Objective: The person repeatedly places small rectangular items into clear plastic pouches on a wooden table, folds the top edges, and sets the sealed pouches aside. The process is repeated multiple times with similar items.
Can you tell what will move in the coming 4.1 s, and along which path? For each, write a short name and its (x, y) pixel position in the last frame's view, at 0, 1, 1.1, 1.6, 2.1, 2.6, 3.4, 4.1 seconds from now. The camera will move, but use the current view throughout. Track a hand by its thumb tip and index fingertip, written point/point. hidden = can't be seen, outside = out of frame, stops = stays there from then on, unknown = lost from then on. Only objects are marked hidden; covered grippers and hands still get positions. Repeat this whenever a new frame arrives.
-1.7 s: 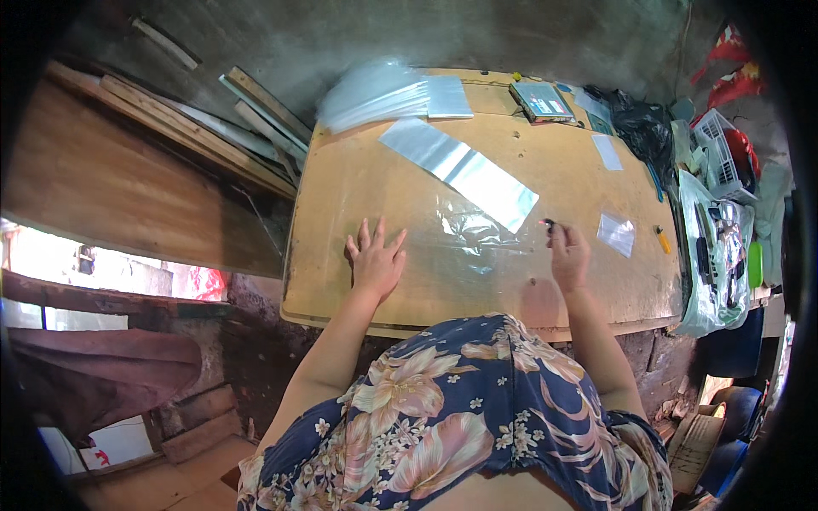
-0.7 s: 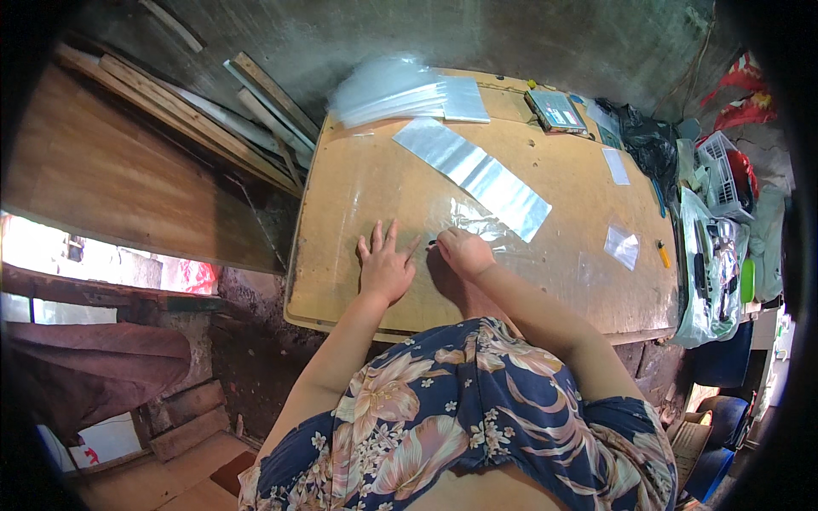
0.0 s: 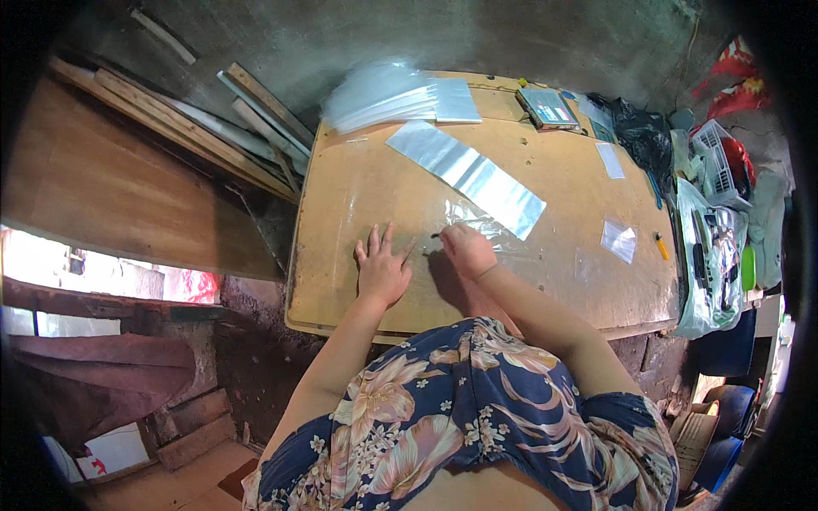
small black cutting blade: (436, 235) (671, 306) (667, 302) hidden hidden hidden hidden hidden
stack of long plastic pouches: (468, 175) (468, 175) (468, 175) (468, 175) (468, 175) (468, 175) (480, 232) (446, 188)
clear plastic pouch: (460, 233) (460, 233) (460, 233) (475, 261) (387, 294) (317, 213) (340, 219) (340, 219)
left hand: (408, 263)/(411, 240) (453, 310)/(461, 291) (457, 305)/(464, 291) (489, 277)/(493, 272) (361, 293)/(357, 285) (301, 264)/(299, 241) (429, 239)/(402, 220) (412, 167)/(420, 168)
right hand: (446, 238)/(450, 235) (669, 308)/(671, 306) (665, 307)/(665, 306) (603, 281)/(621, 254) (476, 241)/(468, 246) (376, 150)/(373, 146) (451, 209)/(454, 210) (653, 222)/(651, 227)

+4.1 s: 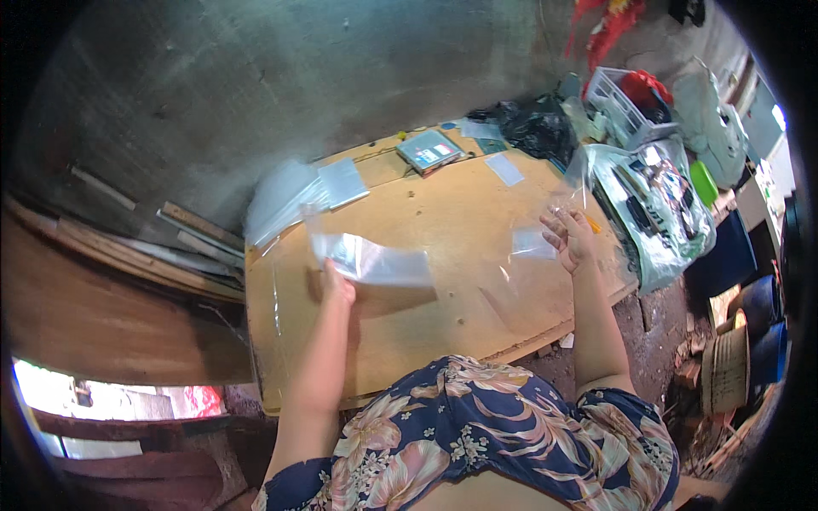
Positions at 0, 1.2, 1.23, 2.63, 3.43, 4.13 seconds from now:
stack of long plastic pouches: (364, 261) (363, 225) stops
clear plastic pouch: (552, 233) (478, 268) (474, 271) (447, 278) stops
left hand: (327, 255)/(337, 251) (426, 293)/(426, 297) (415, 290)/(414, 294) (408, 338)/(395, 306) (471, 291)/(460, 305) (470, 311)/(457, 280)
right hand: (555, 210)/(555, 216) (526, 254)/(516, 264) (525, 259)/(516, 271) (535, 241)/(535, 236) (488, 291)/(489, 285) (505, 284)/(505, 269)

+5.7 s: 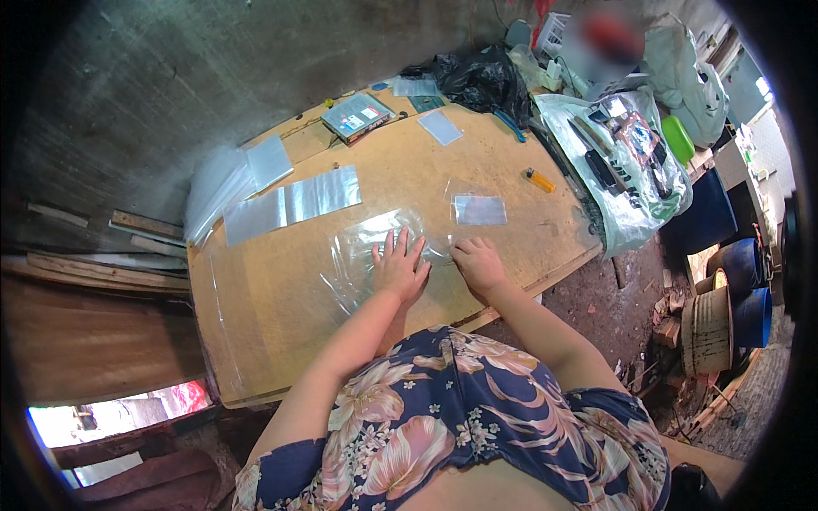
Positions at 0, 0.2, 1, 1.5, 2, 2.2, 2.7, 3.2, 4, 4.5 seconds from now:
small black cutting blade: hidden hidden hidden hidden hidden (589, 231) (573, 202) (433, 248) (468, 232) (494, 248)
right hand: (457, 261)/(454, 252) (460, 258)/(456, 253) (462, 261)/(457, 247) (450, 269)/(447, 255) (572, 231)/(584, 226) (584, 232)/(594, 229) (570, 208)/(570, 207) (438, 251)/(442, 250) (471, 239)/(472, 239) (498, 252)/(500, 252)

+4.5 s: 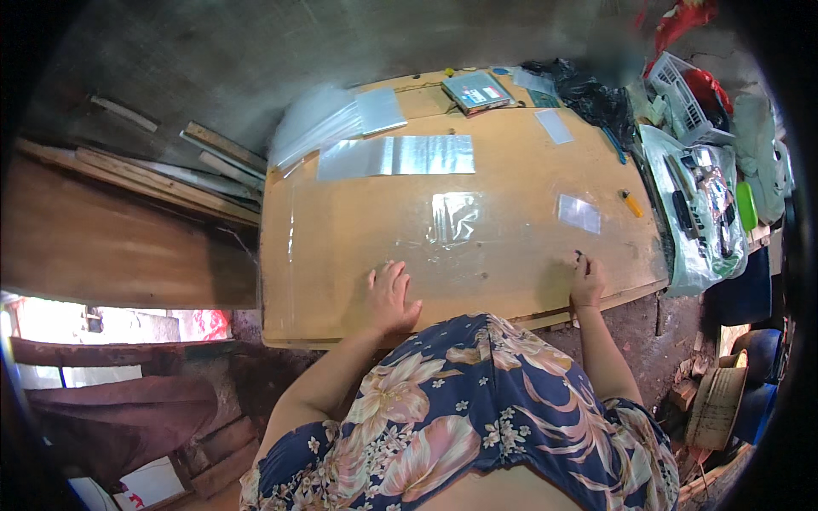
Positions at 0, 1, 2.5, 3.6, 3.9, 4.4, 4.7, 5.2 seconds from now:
small black cutting blade: (579, 254) (544, 223) (371, 245) (665, 265) hidden hidden hidden hidden
clear plastic pouch: (460, 234) (440, 233) (453, 231) (453, 231) (451, 240) (455, 251) (392, 276) (282, 253)
left hand: (418, 303)/(408, 267) (357, 290)/(357, 263) (360, 290)/(358, 262) (440, 294)/(442, 279) (438, 276)/(439, 273) (448, 275)/(445, 258) (313, 308)/(316, 288) (264, 323)/(256, 295)
right hand: (582, 259)/(583, 259) (548, 229)/(547, 227) (380, 245)/(383, 241) (663, 266)/(663, 266) (656, 269)/(658, 265) (485, 266)/(473, 246) (426, 249)/(419, 249) (298, 205)/(291, 203)

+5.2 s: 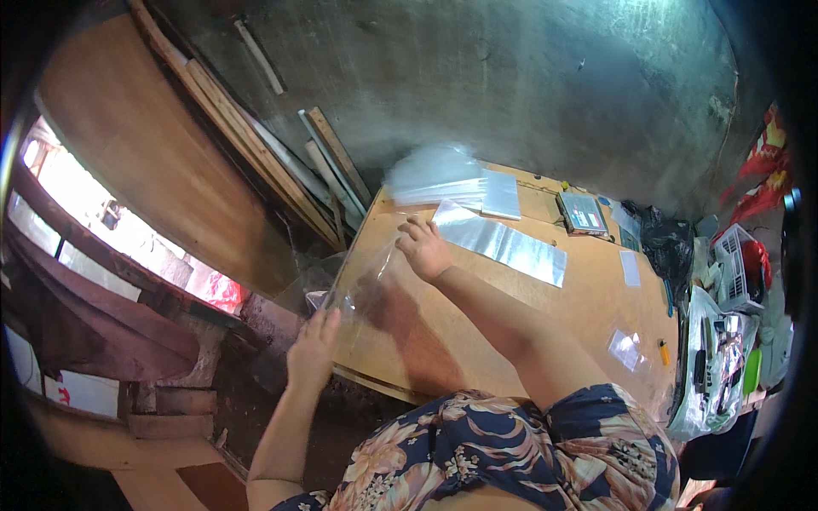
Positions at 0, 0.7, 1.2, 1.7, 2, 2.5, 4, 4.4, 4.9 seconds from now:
stack of long plastic pouches: (501, 243) (507, 255) (487, 352) (499, 279) stops
clear plastic pouch: (357, 278) (399, 274) (385, 285) stops
clear plastic pouch: hidden hidden (491, 303) (644, 335) (615, 332) (585, 316) (519, 337) (521, 335) (533, 343)
left hand: (325, 339)/(332, 311) (421, 335)/(410, 307) (485, 320)/(484, 308) (493, 289)/(486, 259) (582, 324)/(581, 314) (573, 342)/(571, 344) (503, 326)/(499, 315) (515, 373)/(514, 336) (487, 387)/(504, 345)
right hand: (406, 248)/(401, 243) (492, 274)/(492, 273) (524, 308)/(526, 308) (641, 344)/(646, 336) (615, 344)/(618, 343) (618, 328)/(617, 311) (536, 388)/(540, 392) (519, 362)/(522, 346) (564, 347)/(577, 333)

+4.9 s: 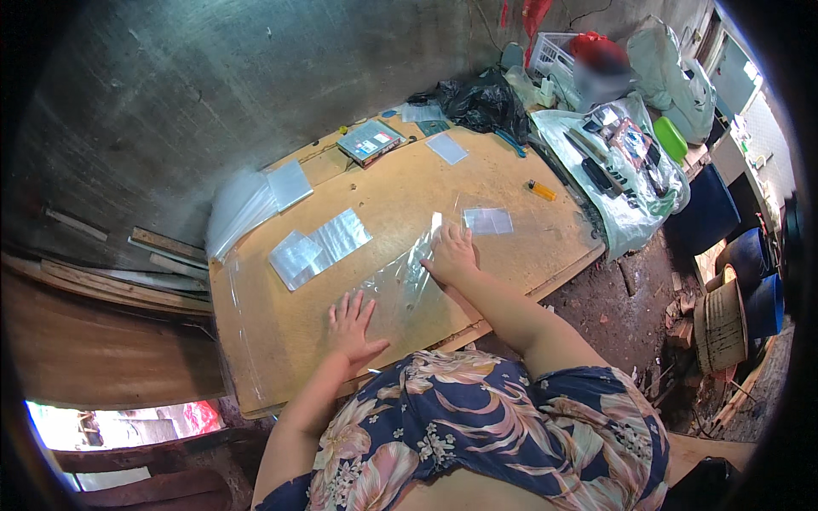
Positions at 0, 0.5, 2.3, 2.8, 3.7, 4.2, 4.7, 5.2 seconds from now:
small black cutting blade: hidden hidden hidden hidden (592, 237) (535, 246) (460, 257) (463, 255)
clear plastic pouch: (403, 277) (398, 274) (413, 267) stops
left hand: (385, 343)/(371, 300) (367, 353)/(355, 301) (446, 269)/(440, 257) (459, 273)/(449, 251) stops
right hand: (427, 262)/(433, 241) (397, 287)/(393, 266) (483, 286)/(485, 259) unknown

